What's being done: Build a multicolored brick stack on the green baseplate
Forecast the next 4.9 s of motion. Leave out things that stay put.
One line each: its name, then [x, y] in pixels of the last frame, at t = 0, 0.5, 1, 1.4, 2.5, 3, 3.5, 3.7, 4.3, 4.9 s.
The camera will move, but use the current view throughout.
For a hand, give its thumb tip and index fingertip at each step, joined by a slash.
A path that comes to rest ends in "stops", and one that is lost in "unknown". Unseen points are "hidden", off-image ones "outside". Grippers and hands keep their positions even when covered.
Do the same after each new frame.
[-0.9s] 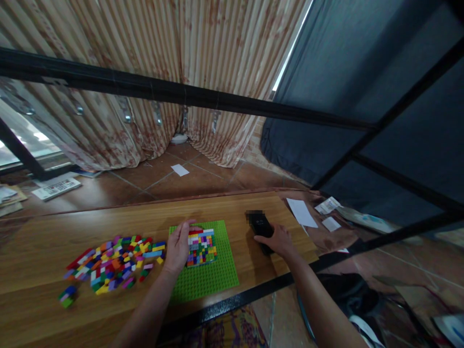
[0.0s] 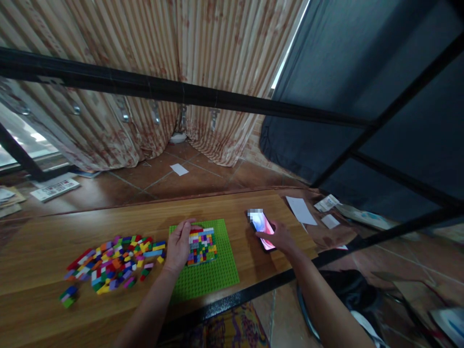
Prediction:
left hand: [190, 222]/[196, 222] [190, 222]/[196, 222] [190, 221]/[197, 222] [191, 222]/[196, 222] [175, 241]/[178, 233] [123, 301]/[126, 287] [132, 293]/[137, 280] [133, 292]/[140, 278] [75, 315]/[73, 305] [97, 298]/[102, 281]
right hand: [260, 234]/[268, 223] [268, 222]/[267, 222] [265, 246]/[282, 234] [264, 243]/[281, 232] [198, 257]/[208, 234] [197, 260]/[208, 236] [197, 261]/[208, 236] stops

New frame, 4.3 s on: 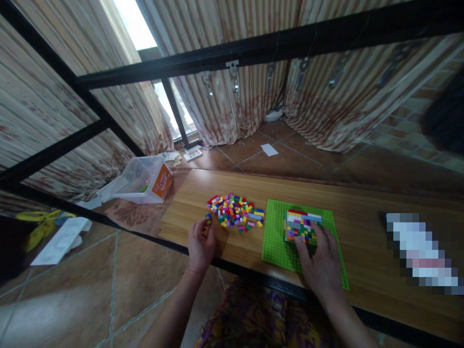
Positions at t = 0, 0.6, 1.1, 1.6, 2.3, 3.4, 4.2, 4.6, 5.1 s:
small purple brick: hidden hidden hidden [226, 216] [252, 237] [235, 230] hidden hidden hidden
small orange brick: hidden hidden hidden hidden [263, 238] [313, 228] [304, 217] [311, 219] [305, 218]
left hand: [213, 227]/[211, 221] [221, 224]/[224, 216] [218, 210]/[219, 210] [228, 215]/[226, 217] [262, 244]/[260, 238] [238, 233]/[241, 229] stops
right hand: [298, 240]/[313, 222] [297, 240]/[312, 222] [297, 240]/[312, 222] [299, 240]/[315, 223] [265, 241]/[260, 240] [316, 232]/[311, 230] [305, 217]/[299, 217] [314, 219]/[310, 216] [308, 216]/[314, 211]

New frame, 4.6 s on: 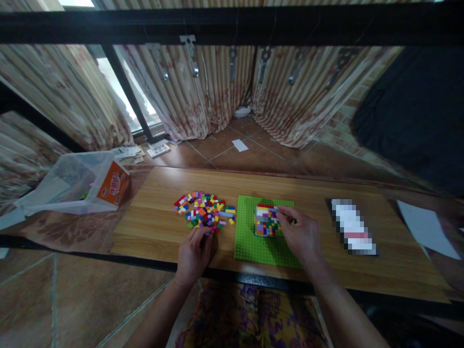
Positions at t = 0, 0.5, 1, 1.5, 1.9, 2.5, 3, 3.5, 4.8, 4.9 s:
orange brick: hidden hidden hidden hidden hidden [199, 201] [246, 228] [275, 225] [261, 216] [261, 216]
left hand: [211, 236]/[214, 232] [212, 236]/[214, 232] [211, 236]/[213, 232] [210, 237]/[213, 233] [210, 239]/[215, 236] [210, 237]/[214, 233] [210, 237]/[214, 232] [210, 237]/[214, 231] [246, 235]/[250, 218] [250, 233]/[255, 214]
right hand: [278, 212]/[275, 210] [273, 210]/[278, 204] [271, 210]/[273, 205] [274, 210]/[277, 204] [221, 218]/[215, 216] [202, 212]/[197, 211] [245, 230]/[244, 221] [270, 227]/[273, 221] [271, 220]/[268, 217] [277, 224]/[267, 213]

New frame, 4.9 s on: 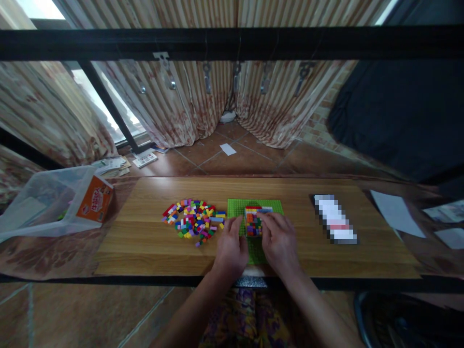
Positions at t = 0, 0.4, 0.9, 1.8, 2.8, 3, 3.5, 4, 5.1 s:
small purple brick: hidden hidden hidden hidden [205, 253] [217, 256] [228, 259] [219, 247] [215, 245]
small orange brick: hidden hidden hidden hidden [213, 249] [226, 256] [236, 259] [263, 235] [264, 214]
left hand: [241, 236]/[244, 217] [247, 241]/[250, 216] [250, 241]/[249, 216] [250, 253]/[250, 225] [211, 253]/[211, 256] [224, 260]/[223, 265] [238, 264]/[233, 265] [225, 251]/[222, 252] [218, 248]/[219, 248]
right hand: [265, 224]/[256, 215] [262, 229]/[250, 217] [262, 230]/[249, 218] [267, 236]/[251, 222] [233, 258]/[227, 253] [229, 257]/[225, 256] [238, 259]/[235, 262] [267, 238]/[262, 234] [266, 214]/[262, 210]

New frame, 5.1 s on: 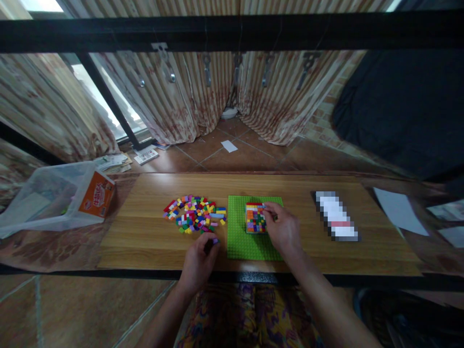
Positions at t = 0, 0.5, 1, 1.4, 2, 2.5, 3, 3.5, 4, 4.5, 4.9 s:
small purple brick: [215, 241] [215, 241] [216, 240] [215, 242] [215, 241] [211, 251] [186, 241] hidden hidden hidden [192, 240]
left hand: [218, 244]/[219, 243] [218, 244]/[219, 244] [219, 244]/[219, 244] [217, 244]/[219, 244] [216, 244]/[219, 240] [214, 253]/[215, 253] [187, 246]/[190, 238] [196, 242]/[200, 238] [198, 239]/[201, 232] [203, 237]/[206, 238] [220, 248]/[222, 249]
right hand: [266, 211]/[262, 206] [265, 204]/[270, 199] [262, 204]/[264, 202] [266, 205]/[267, 201] [224, 245]/[221, 240] [218, 250]/[215, 258] [213, 237]/[211, 240] [216, 238]/[213, 241] [221, 244]/[218, 247] [224, 242]/[220, 243] [227, 241]/[223, 242]

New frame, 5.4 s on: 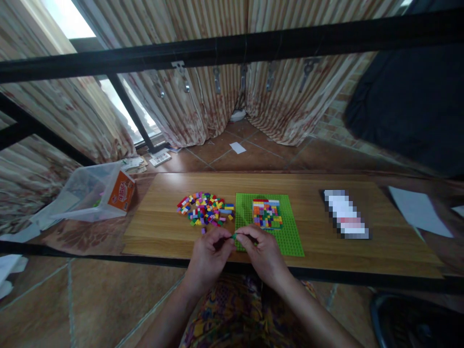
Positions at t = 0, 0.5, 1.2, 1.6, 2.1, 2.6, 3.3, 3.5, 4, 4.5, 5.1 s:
small green brick: [234, 236] [240, 240] [240, 238] [238, 245] [236, 254] [234, 257] hidden hidden hidden hidden hidden
small blue brick: hidden hidden hidden hidden hidden hidden hidden [221, 219] [259, 222] [276, 209] [267, 206]
left hand: [234, 240]/[235, 243] [241, 245]/[239, 245] [242, 240]/[239, 239] [239, 247]/[235, 246] [234, 254]/[231, 249] [234, 257]/[232, 255] [203, 216]/[204, 217] [211, 220]/[213, 224] [241, 232]/[240, 239] [220, 239]/[221, 240] [220, 238]/[221, 239]
right hand: [238, 234]/[234, 238] [243, 240]/[237, 244] [243, 240]/[240, 235] [238, 247]/[237, 249] [236, 256]/[233, 259] [236, 261]/[231, 265] [229, 224]/[223, 218] [226, 228]/[221, 219] [264, 229]/[257, 224] [280, 212]/[275, 210] [269, 207]/[267, 206]

